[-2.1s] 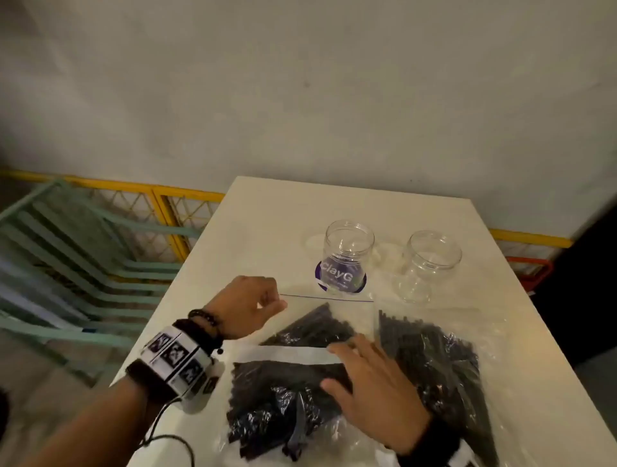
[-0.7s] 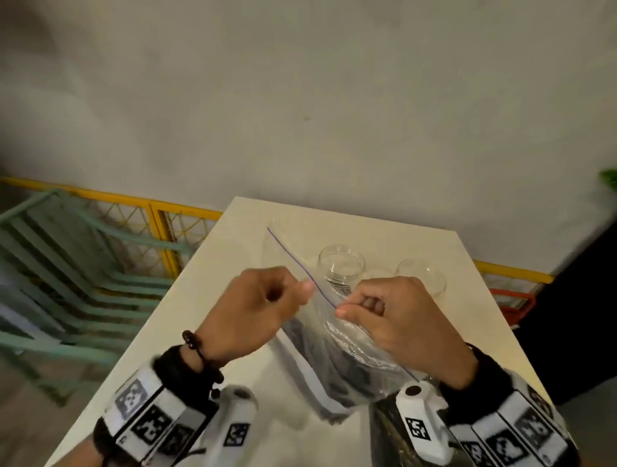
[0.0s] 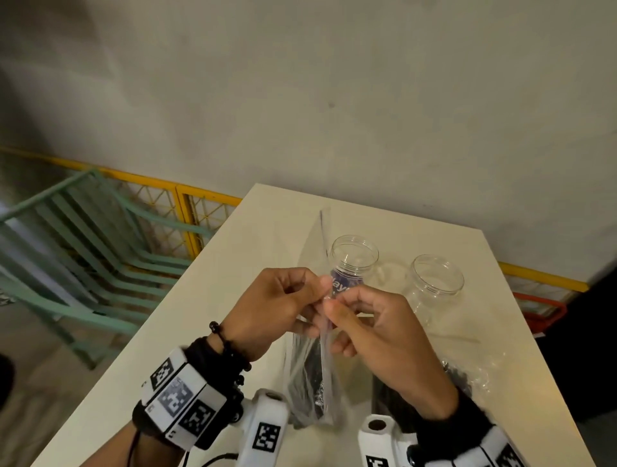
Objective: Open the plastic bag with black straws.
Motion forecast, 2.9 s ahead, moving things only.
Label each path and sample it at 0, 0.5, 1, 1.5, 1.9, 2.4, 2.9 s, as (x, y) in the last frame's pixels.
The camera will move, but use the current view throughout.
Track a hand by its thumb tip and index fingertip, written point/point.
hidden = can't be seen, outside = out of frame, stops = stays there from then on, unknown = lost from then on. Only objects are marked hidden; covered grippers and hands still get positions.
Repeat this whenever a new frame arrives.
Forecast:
clear zip bag with blue seal: (313, 342) (322, 344) (337, 345) (331, 335) (321, 335) (319, 322) (334, 323)
bundle of thick black straws: (310, 380) (313, 382) (320, 393) (322, 349) (321, 350) (315, 341) (326, 353)
left hand: (334, 278)/(328, 305) (332, 298)/(330, 317) (324, 296)/(325, 319) (296, 298)/(277, 315) (304, 286)/(285, 290) (290, 262)/(268, 282) (320, 319)/(309, 316)
right hand: (324, 303)/(326, 313) (332, 312)/(329, 330) (356, 299)/(343, 322) (370, 315)/(373, 291) (359, 287)/(371, 307) (337, 393)/(325, 308) (384, 323)/(377, 326)

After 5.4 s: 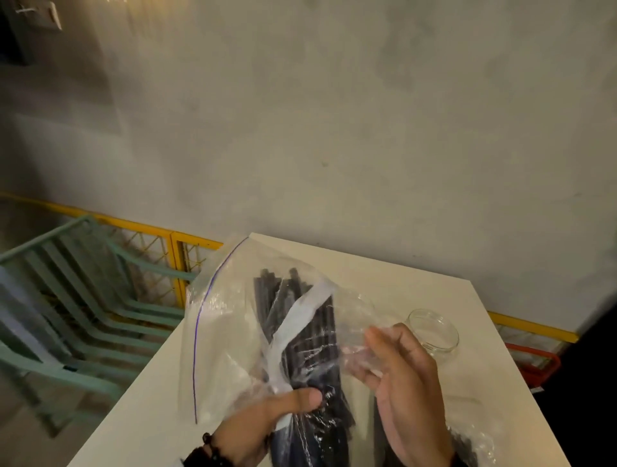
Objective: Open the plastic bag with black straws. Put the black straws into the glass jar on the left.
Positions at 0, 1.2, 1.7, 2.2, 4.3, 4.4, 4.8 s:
clear zip bag with blue seal: (275, 351) (277, 384) (294, 393) (374, 397) hidden (429, 443) outside
bundle of thick black straws: (304, 366) (287, 351) (303, 351) (381, 361) hidden (423, 392) (386, 417)
clear glass jar: (354, 325) (354, 325) (354, 325) (354, 325) (353, 328) (356, 326) (326, 327)
left hand: (325, 398)/(308, 345) (303, 412)/(301, 392) (285, 400)/(297, 394) (361, 389)/(327, 326) (366, 348)/(345, 300) (363, 356)/(352, 299) (328, 388)/(360, 321)
right hand: (366, 333)/(368, 357) (318, 407)/(318, 407) unknown

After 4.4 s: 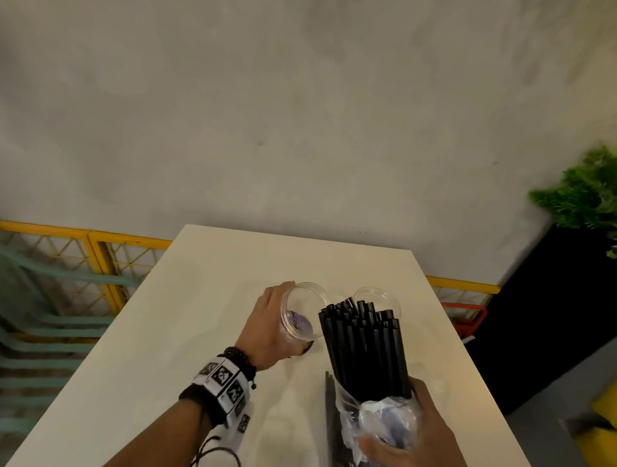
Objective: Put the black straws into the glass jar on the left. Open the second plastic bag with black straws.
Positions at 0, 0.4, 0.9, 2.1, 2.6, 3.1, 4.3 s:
clear zip bag with blue seal: (376, 426) outside outside (314, 316) (379, 387) (336, 442) (215, 379)
bundle of thick black straws: (368, 376) (327, 420) (308, 423) (292, 354) (290, 293) (294, 284) (294, 284)
clear glass jar: (301, 316) (260, 330) (254, 347) (267, 377) (286, 328) (286, 323) (286, 323)
clear zip bag with white seal: (331, 414) (331, 414) (331, 414) (331, 414) (331, 414) (331, 414) (380, 463)
bundle of thin black straws: (331, 419) (331, 419) (331, 419) (331, 419) (331, 419) (331, 419) outside
left hand: (310, 346)/(296, 287) (271, 390)/(298, 314) (248, 415)/(301, 345) (298, 406)/(284, 330) (309, 324)/(276, 294) (271, 316)/(246, 297) (234, 385)/(229, 370)
right hand: (345, 454)/(371, 379) outside/(341, 379) (337, 443)/(348, 349) (359, 280)/(348, 280) (420, 394)/(436, 408) (381, 408)/(382, 401) outside

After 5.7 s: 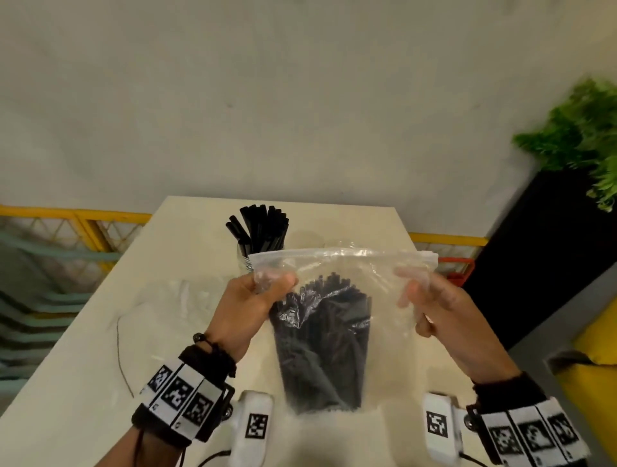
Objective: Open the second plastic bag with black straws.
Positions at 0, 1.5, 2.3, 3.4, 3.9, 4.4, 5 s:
clear zip bag with white seal: (342, 327) (348, 298) (317, 292) (354, 351) (361, 329) (322, 347) (303, 318)
bundle of thin black straws: (323, 345) (329, 330) (302, 316) (345, 370) (361, 372) (318, 382) (284, 342)
left hand: (293, 276)/(298, 281) (295, 242)/(301, 253) (326, 253)/(325, 249) (363, 330)/(383, 286) (339, 343)/(320, 347) (385, 224)/(374, 233) (408, 215)/(403, 218)
right hand: (419, 283)/(393, 271) (476, 276)/(451, 276) (371, 255)/(369, 262) (372, 280)/(374, 292) (409, 237)/(415, 245) (350, 366)/(340, 315) (270, 348)/(301, 304)

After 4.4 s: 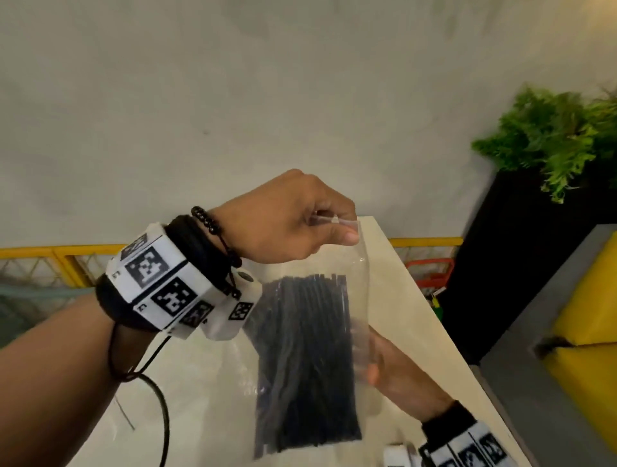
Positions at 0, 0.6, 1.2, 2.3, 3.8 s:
clear zip bag with white seal: (307, 337) (294, 315) (330, 274) (318, 295) (258, 333)
bundle of thin black straws: (305, 364) (280, 335) (320, 312) (319, 317) (256, 334)
left hand: (358, 232)/(350, 241) (376, 223)/(373, 226) (307, 278)/(324, 275) (303, 298)/(297, 318) (275, 345)/(280, 312)
right hand: (341, 367)/(329, 322) (264, 360)/(291, 316) (292, 344)/(303, 297) (291, 341)/(294, 302) (297, 330)/(308, 342)

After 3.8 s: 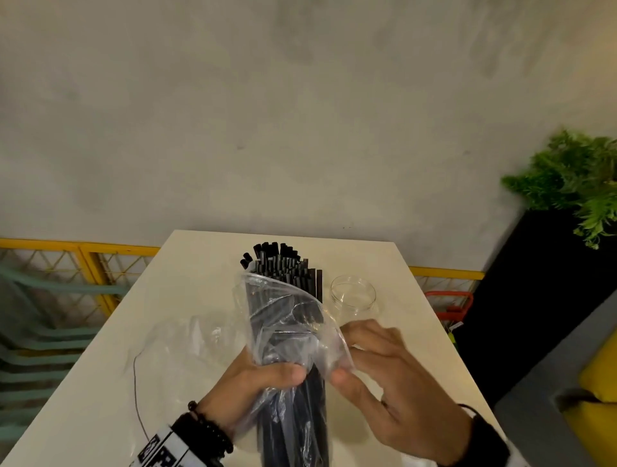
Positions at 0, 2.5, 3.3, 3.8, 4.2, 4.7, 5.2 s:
clear zip bag with white seal: (292, 361) (350, 356) (360, 370) (338, 374) (385, 385) (437, 397) (421, 393)
bundle of thin black straws: (289, 361) (356, 347) (360, 346) (337, 350) (383, 359) (431, 370) (413, 371)
clear glass jar: (351, 302) (351, 302) (351, 302) (351, 302) (351, 302) (351, 302) (347, 320)
left hand: (313, 378)/(311, 339) (311, 268)/(317, 289) (337, 341)/(326, 316) (317, 362)/(310, 363) unknown
right hand: (335, 364)/(342, 376) (343, 433)/(334, 353) (330, 394)/(340, 342) (301, 416)/(331, 332) unknown

